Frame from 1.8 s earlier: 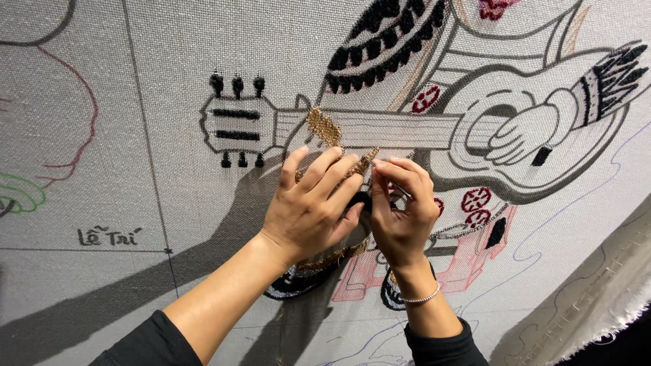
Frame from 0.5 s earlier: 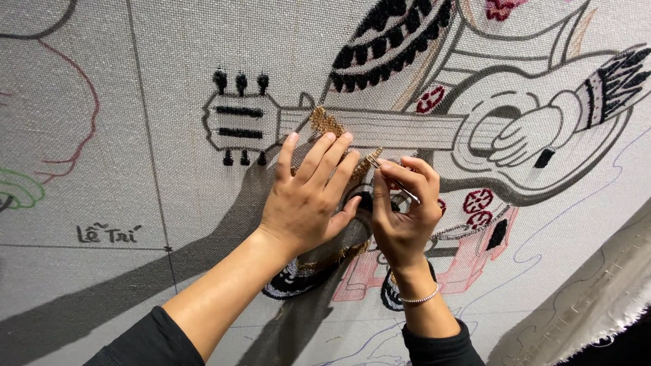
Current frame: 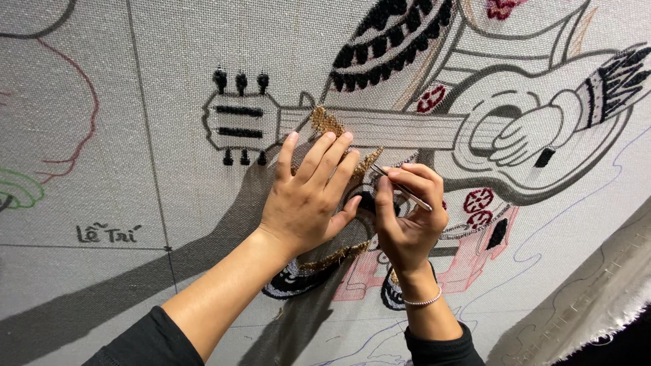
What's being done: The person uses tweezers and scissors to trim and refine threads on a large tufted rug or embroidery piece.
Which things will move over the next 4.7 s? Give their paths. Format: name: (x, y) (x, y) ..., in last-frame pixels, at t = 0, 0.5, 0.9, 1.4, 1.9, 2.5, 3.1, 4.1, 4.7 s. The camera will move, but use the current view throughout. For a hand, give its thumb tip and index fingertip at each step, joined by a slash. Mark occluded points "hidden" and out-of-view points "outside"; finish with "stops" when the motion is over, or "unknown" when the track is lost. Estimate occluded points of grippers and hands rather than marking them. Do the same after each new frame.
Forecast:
metal tweezers: (403, 189) (397, 183) (417, 186) (395, 182) (415, 187) (395, 185) (396, 186) (394, 262) outside
left hand: (358, 199)/(353, 152) (357, 199)/(353, 151) (356, 201)/(352, 151) (355, 201)/(352, 153) (357, 202)/(353, 154) (356, 202)/(353, 153) (355, 202)/(352, 153) (357, 274)/(359, 260) outside
right hand: (382, 182)/(390, 175) (376, 174)/(383, 165) (399, 179)/(409, 173) (375, 176)/(382, 167) (396, 180)/(406, 174) (374, 180)/(382, 173) (378, 179)/(386, 172) (377, 264)/(371, 254) (377, 365)/(367, 364)

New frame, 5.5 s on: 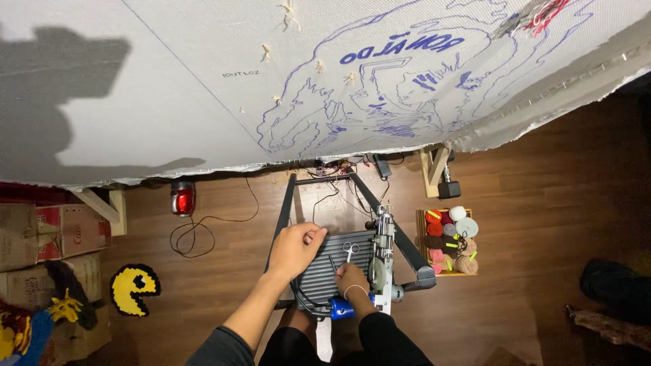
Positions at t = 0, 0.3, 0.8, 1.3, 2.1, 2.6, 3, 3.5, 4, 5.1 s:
small metal scissors: (350, 253) (345, 243) (365, 221) (509, 165) hidden hidden hidden hidden hidden hidden
left hand: (326, 232)/(321, 236) (323, 220)/(318, 222) (342, 231)/(336, 213) (394, 159)/(392, 152) unknown
right hand: (334, 278)/(339, 276) (336, 257)/(346, 254) (356, 216)/(353, 217) (418, 153)/(408, 147) unknown

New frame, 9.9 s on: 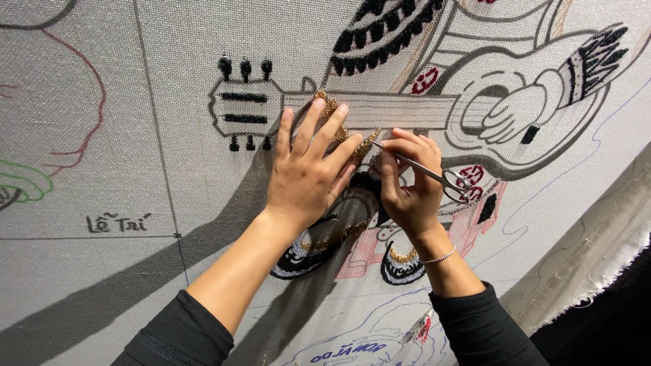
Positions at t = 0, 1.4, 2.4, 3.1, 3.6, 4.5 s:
small metal scissors: (423, 170) (420, 173) (420, 171) (424, 169) (425, 170) (442, 190)
left hand: (354, 166)/(359, 137) (353, 168)/(359, 135) (353, 168)/(358, 136) (351, 168)/(358, 135) (351, 170)/(357, 136) (349, 181)/(354, 147)
right hand: (386, 153)/(388, 146) (383, 155)/(386, 146) (384, 153)/(387, 144) (389, 151)/(392, 145) (384, 150)/(386, 143) (399, 167)/(399, 159)

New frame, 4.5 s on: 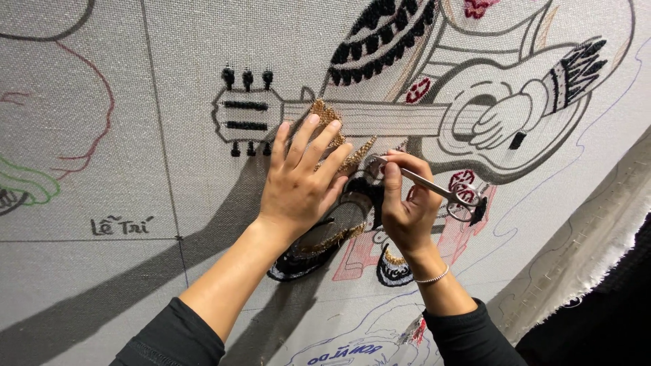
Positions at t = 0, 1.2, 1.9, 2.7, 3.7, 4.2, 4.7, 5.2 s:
small metal scissors: (432, 187) (406, 248) (398, 277) (388, 176) (392, 180) (381, 231) (391, 239) (385, 254)
left hand: (344, 180)/(348, 147) (342, 273)/(330, 273) (356, 350)/(351, 328) (281, 361)/(282, 355) (277, 361)/(279, 356) outside/(286, 360) outside/(281, 360) outside/(281, 363)
right hand: (392, 165)/(392, 158) (390, 252)/(371, 274) (386, 288)/(377, 307) (356, 177)/(355, 180) (364, 180)/(362, 185) (355, 231)/(352, 227) (367, 241)/(359, 243) (360, 252)/(358, 257)

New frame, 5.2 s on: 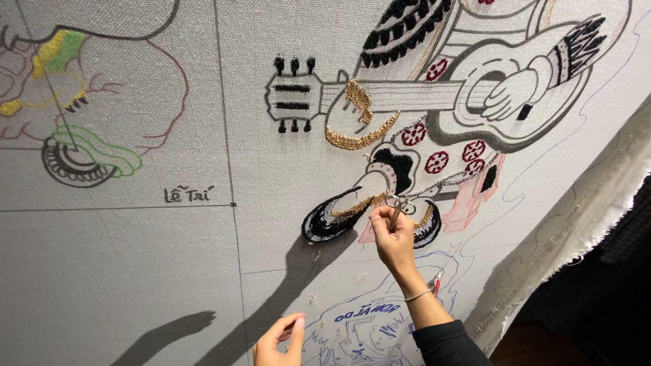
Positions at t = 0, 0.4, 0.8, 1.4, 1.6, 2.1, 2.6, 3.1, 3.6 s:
small metal scissors: (396, 216) (373, 199) (365, 227) (340, 235) (346, 248) (355, 249) (389, 170) (378, 215) (361, 259)
right hand: (372, 214)/(371, 220) (352, 199)/(355, 198) (341, 229)/(343, 237) (318, 242)/(324, 242) (331, 252)/(330, 252) (328, 251)/(330, 258) (372, 162)/(372, 160) (359, 218)/(354, 222) (356, 272)/(353, 276)

